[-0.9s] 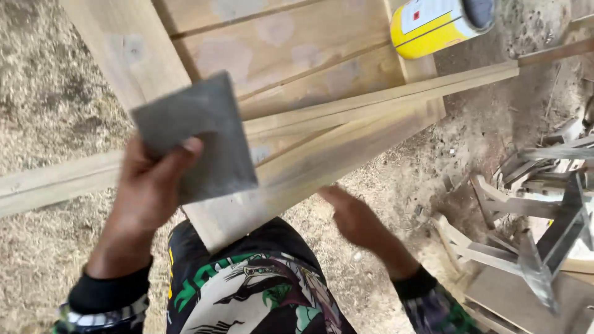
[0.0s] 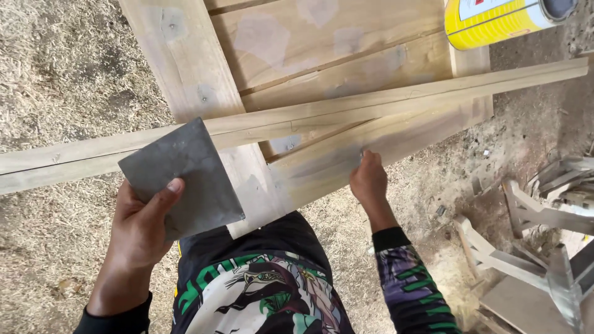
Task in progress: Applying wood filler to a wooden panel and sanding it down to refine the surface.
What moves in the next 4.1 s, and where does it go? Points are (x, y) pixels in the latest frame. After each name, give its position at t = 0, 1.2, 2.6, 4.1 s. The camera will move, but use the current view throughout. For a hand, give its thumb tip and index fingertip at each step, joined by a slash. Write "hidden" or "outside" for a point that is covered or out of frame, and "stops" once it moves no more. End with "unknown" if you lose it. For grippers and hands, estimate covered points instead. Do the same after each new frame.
gray square metal putty scraper: (183, 179) (194, 172) (199, 168) (177, 189)
small piece of sandpaper: (363, 154) (370, 161) (319, 189) hidden
left hand: (175, 184)/(177, 161) (185, 177)/(187, 154) (187, 175)/(182, 148) (165, 193)/(163, 164)
right hand: (359, 168)/(365, 154) (370, 172)/(372, 155) (329, 203)/(320, 182) (323, 172)/(332, 155)

